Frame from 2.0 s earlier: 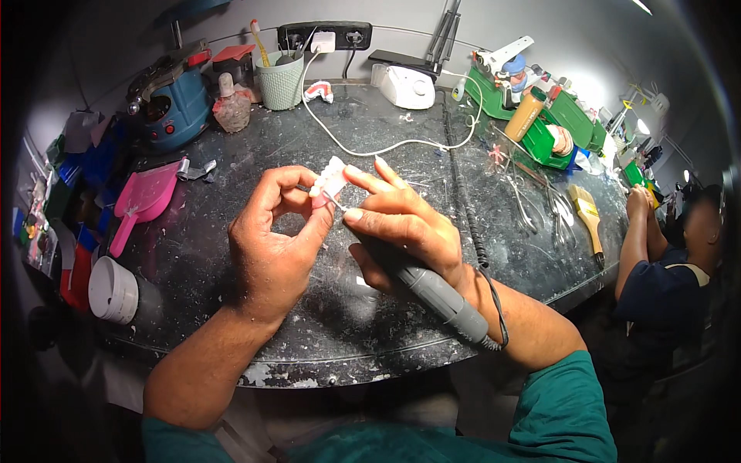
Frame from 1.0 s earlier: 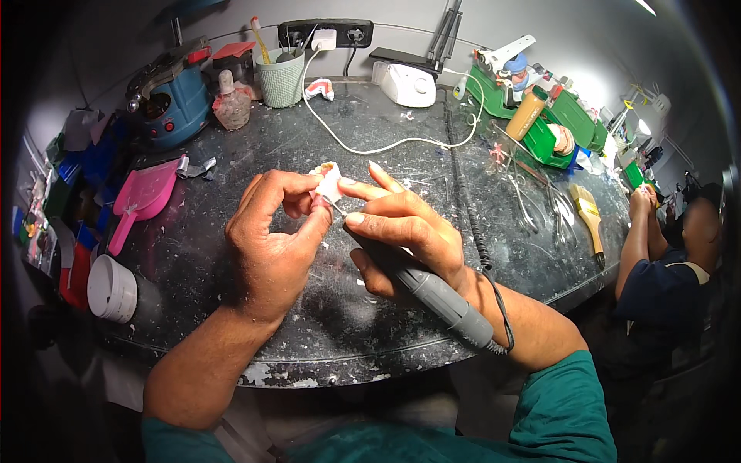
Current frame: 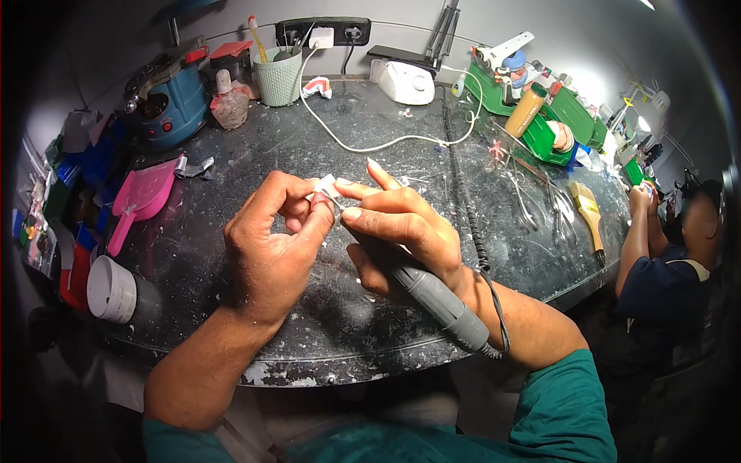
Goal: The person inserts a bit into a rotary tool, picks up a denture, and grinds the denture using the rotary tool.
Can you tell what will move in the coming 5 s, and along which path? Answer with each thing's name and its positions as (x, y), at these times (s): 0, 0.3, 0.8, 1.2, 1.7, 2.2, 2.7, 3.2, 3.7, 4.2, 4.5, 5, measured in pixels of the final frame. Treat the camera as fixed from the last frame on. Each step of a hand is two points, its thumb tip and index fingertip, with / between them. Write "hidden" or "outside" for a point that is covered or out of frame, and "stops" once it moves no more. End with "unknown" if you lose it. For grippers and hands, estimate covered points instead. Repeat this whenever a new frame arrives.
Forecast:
pink denture with white teeth: (324, 189) (323, 190) (324, 192) (325, 193) (326, 192) (325, 191) (329, 188) (326, 184) (358, 177) (348, 171) (343, 167) (340, 169)
gray corded rotary tool: (416, 281) (412, 284) (412, 284) (414, 283) (420, 275) (422, 270) (422, 274) (426, 269) (432, 234) (466, 215) (443, 234) (434, 239)
left hand: (322, 198)/(315, 186) (322, 198)/(315, 191) (324, 196)/(312, 199) (324, 197)/(313, 199) (325, 192)/(309, 200) (323, 191)/(308, 200) (324, 192)/(309, 199) (319, 190)/(305, 199) (359, 229)/(355, 197) (334, 205)/(328, 169) (333, 199)/(324, 161) (329, 200)/(324, 158)
right hand: (352, 257)/(342, 214) (351, 259)/(339, 216) (348, 257)/(339, 213) (347, 257)/(339, 214) (354, 232)/(357, 202) (350, 235)/(354, 203) (351, 237)/(348, 206) (347, 244)/(355, 201) (358, 199)/(387, 155) (395, 173)/(410, 127) (378, 196)/(398, 159) (370, 207)/(383, 170)

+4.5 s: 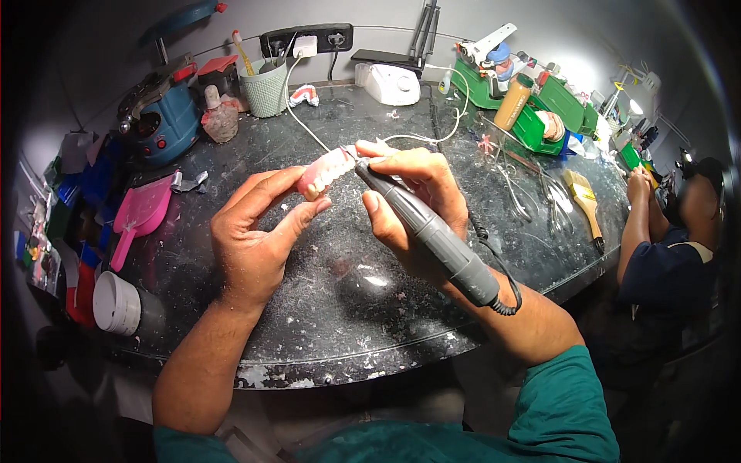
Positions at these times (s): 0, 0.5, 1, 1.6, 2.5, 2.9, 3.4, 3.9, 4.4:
gray corded rotary tool: (427, 231) (419, 237) (414, 240) (419, 239) (419, 242) (412, 239) (416, 241) (410, 247) (418, 241)
right hand: (361, 199)/(377, 161) (354, 209)/(363, 173) (348, 217)/(354, 179) (350, 214)/(352, 179) (349, 217)/(350, 181) (348, 217)/(348, 183) (347, 218)/(347, 186) (346, 223)/(344, 190) (349, 216)/(358, 176)

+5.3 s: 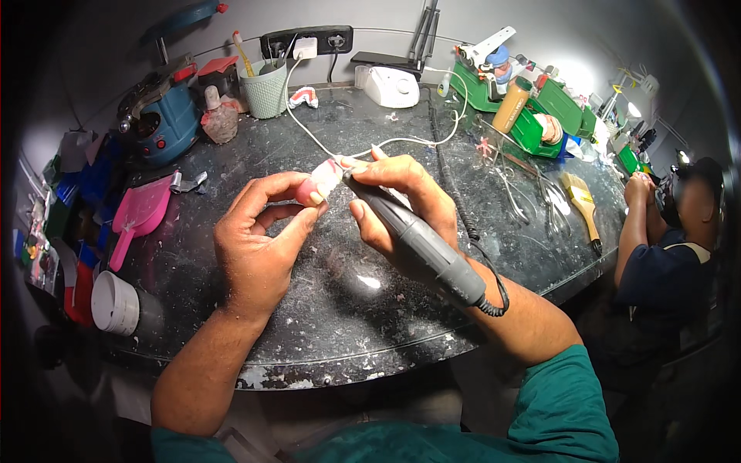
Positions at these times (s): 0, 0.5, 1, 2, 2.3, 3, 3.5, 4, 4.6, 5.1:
right hand: (350, 210)/(356, 175) (349, 216)/(350, 183) (344, 222)/(344, 187) (347, 217)/(351, 184) (360, 198)/(369, 165) (351, 209)/(356, 173) (349, 213)/(352, 179) (353, 208)/(358, 172) (346, 218)/(349, 183) (349, 217)/(356, 180)

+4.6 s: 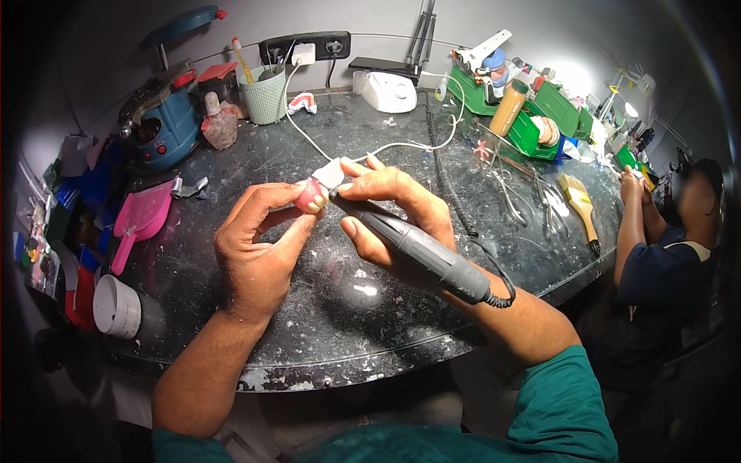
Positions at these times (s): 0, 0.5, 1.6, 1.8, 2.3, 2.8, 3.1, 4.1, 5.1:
pink denture with white teeth: (322, 187) (323, 186) (336, 205) (331, 200) (320, 197) (322, 190) stops
gray corded rotary tool: (412, 244) (421, 241) (424, 217) (419, 237) (413, 250) (405, 250) (399, 253) (398, 259) (411, 247)
right hand: (345, 223)/(348, 189) (348, 221)/(355, 186) (360, 186)/(367, 144) (353, 204)/(357, 162) (353, 215)/(359, 182) (344, 222)/(350, 186) (342, 224)/(347, 190) (334, 235)/(334, 204) (350, 215)/(353, 185)

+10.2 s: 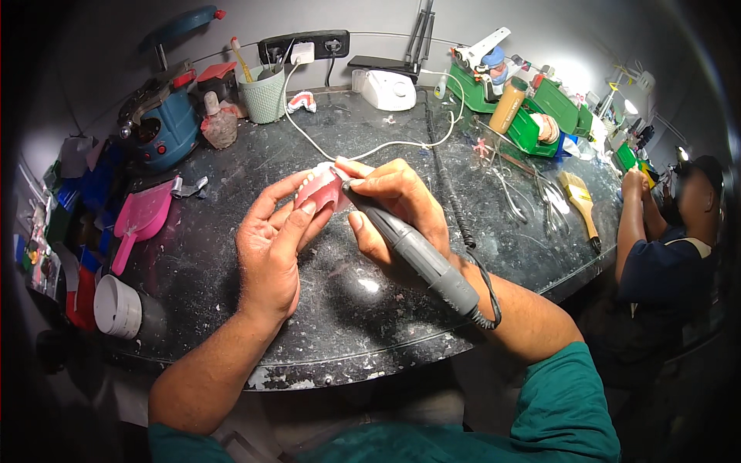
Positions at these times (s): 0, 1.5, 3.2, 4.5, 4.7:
gray corded rotary tool: (413, 248) (403, 252) (396, 262) (409, 250) (403, 254)
right hand: (348, 220)/(355, 189) (343, 226)/(343, 195) (336, 238)/(338, 205) (343, 226)/(349, 193) (342, 230)/(345, 198)

